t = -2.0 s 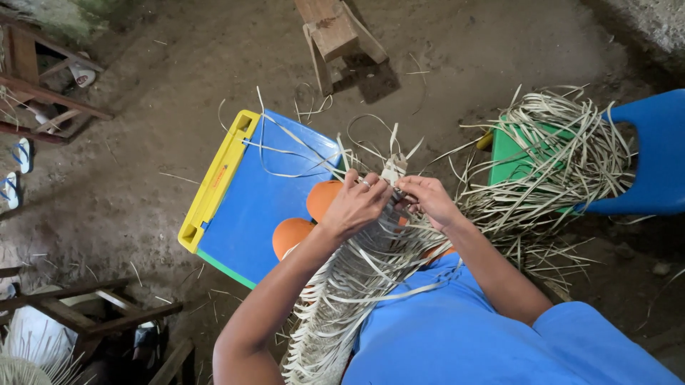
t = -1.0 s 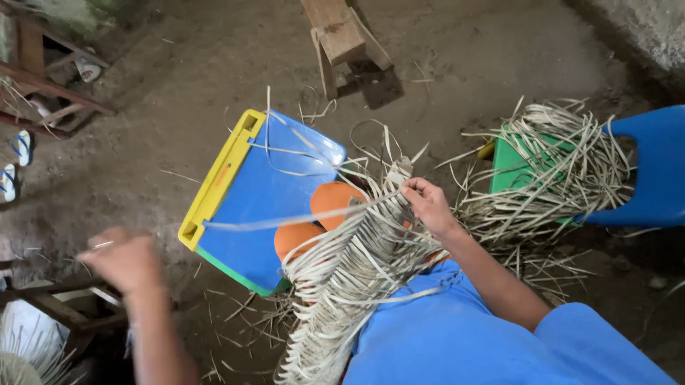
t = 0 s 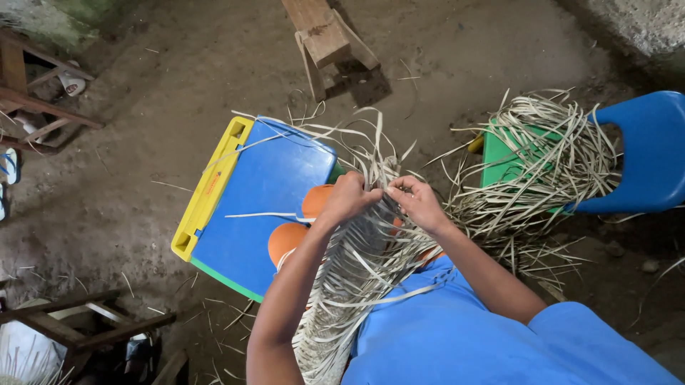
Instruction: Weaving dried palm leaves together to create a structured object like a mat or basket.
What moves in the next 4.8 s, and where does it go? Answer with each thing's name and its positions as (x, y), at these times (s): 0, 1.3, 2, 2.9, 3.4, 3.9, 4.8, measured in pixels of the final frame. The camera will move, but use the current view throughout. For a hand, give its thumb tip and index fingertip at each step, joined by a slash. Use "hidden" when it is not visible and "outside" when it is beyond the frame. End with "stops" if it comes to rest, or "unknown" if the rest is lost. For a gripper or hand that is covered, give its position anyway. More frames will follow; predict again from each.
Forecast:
left hand: (384, 195)/(364, 200) (375, 196)/(366, 199) (380, 193)/(372, 199) (355, 207)/(354, 209) stops
right hand: (389, 191)/(388, 188) (419, 8)/outside (389, 188)/(387, 186) (379, 194)/(386, 189) (378, 194)/(387, 188) (363, 195)/(366, 198) (363, 216)/(363, 215)

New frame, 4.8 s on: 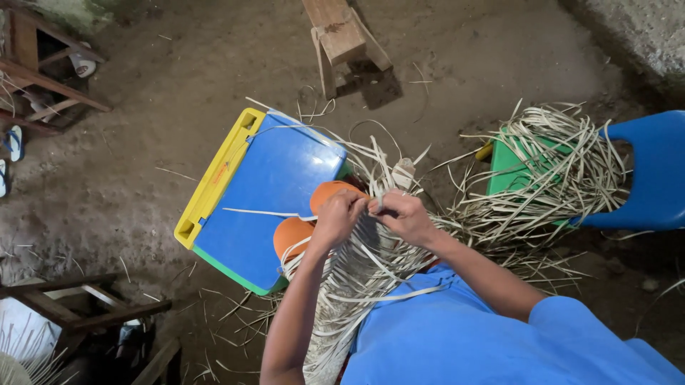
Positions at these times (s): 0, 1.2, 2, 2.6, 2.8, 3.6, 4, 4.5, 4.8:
left hand: (364, 200)/(363, 210) (366, 201)/(373, 201) (367, 204)/(371, 200) (366, 204)/(373, 201) (366, 204)/(371, 203) (366, 202)/(370, 199) (369, 202)/(370, 202) stops
right hand: (372, 213)/(373, 213) (379, 213)/(380, 214) (374, 195)/(379, 197) (377, 207)/(378, 200) (383, 221)/(383, 216) (376, 187)/(389, 198) (376, 191)/(379, 191) (379, 214)/(384, 211) (389, 199)/(393, 192)

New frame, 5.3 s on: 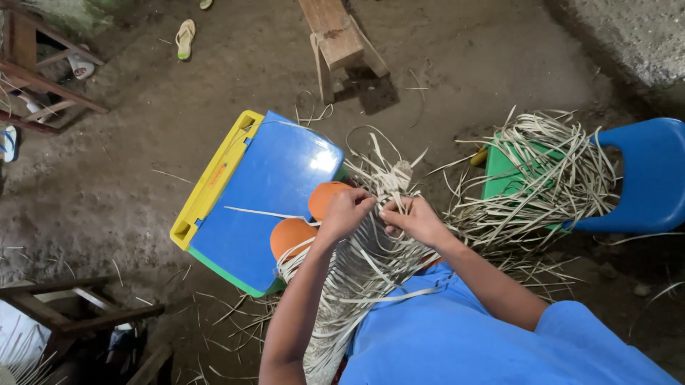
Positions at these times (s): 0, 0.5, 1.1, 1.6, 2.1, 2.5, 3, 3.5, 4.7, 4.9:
right hand: (383, 214)/(382, 215) (382, 184)/(392, 186) (382, 191)/(400, 198) (378, 195)/(383, 196) (379, 185)/(378, 182) (385, 215)/(388, 211) (389, 207)/(400, 204) (387, 207)/(396, 229) (393, 215)/(395, 215) (391, 217)/(391, 215)

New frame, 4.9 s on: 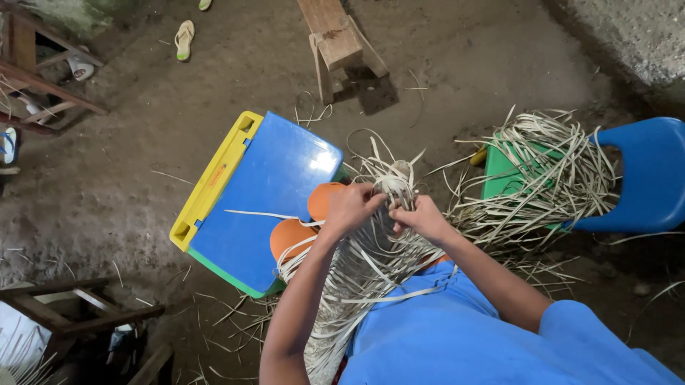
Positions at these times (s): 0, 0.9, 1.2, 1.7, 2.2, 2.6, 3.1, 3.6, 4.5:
left hand: (380, 198)/(370, 207) (380, 197)/(376, 201) (383, 204)/(377, 203) (378, 201)/(372, 207) (380, 202)/(372, 207) (383, 198)/(378, 200) (381, 193)/(372, 203) (380, 197)/(372, 201) (388, 196)/(382, 200)
right hand: (389, 216)/(389, 214) (390, 210)/(400, 215) (394, 189)/(392, 196) (395, 183)/(403, 178) (381, 194)/(395, 186) (403, 193)/(396, 186) (391, 194)/(396, 189) (385, 194)/(395, 190) (390, 204)/(398, 195)

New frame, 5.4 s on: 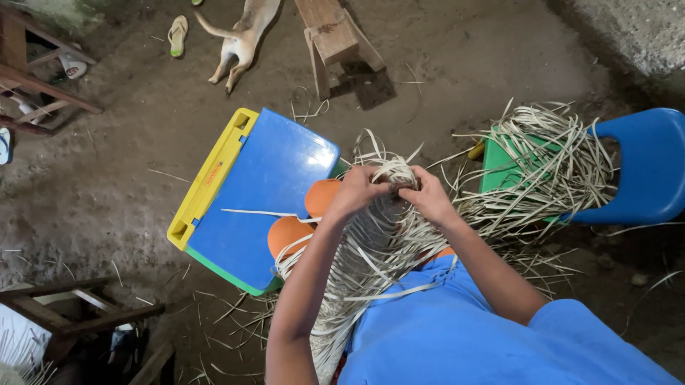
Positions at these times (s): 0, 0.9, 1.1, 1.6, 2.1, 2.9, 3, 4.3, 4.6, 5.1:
left hand: (394, 191)/(389, 189) (382, 179)/(381, 179) (382, 185)/(377, 185) (387, 189)/(382, 188) (376, 182)/(373, 185) (345, 96)/(344, 99) (299, 20)/(311, 33) (368, 198)/(357, 190) (368, 198)/(367, 197) (368, 196)/(371, 195)
right hand: (395, 194)/(395, 175) (394, 190)/(399, 172) (398, 188)/(403, 170) (431, 185)/(453, 138) (596, 178)/(672, 154) (389, 193)/(392, 175) (388, 191)/(393, 180) (402, 199)/(397, 189) (396, 198)/(394, 191) (405, 188)/(397, 188)

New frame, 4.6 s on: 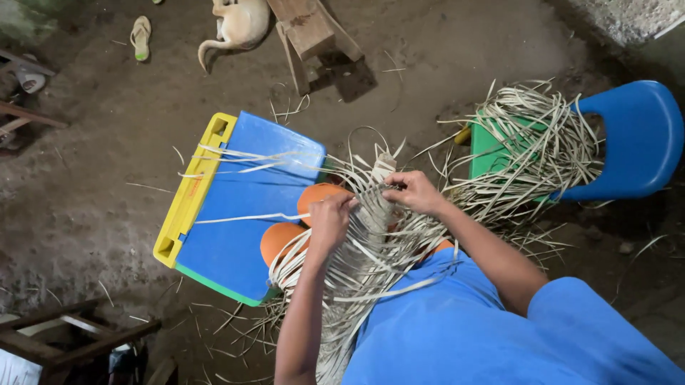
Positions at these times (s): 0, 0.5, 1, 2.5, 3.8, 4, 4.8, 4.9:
left hand: (356, 202)/(355, 201) (356, 199)/(360, 198) (353, 171)/(346, 173) (390, 179)/(381, 171) (397, 165)/(388, 166) (376, 136)/(375, 138) (385, 166)/(382, 168) (385, 164)/(382, 167)
right hand: (385, 199)/(382, 192) (393, 188)/(385, 188) (385, 191)/(385, 182) (385, 182)/(383, 183) (383, 187)/(385, 183) (385, 186)/(386, 184) (389, 198)/(385, 181) (387, 196)/(384, 182)

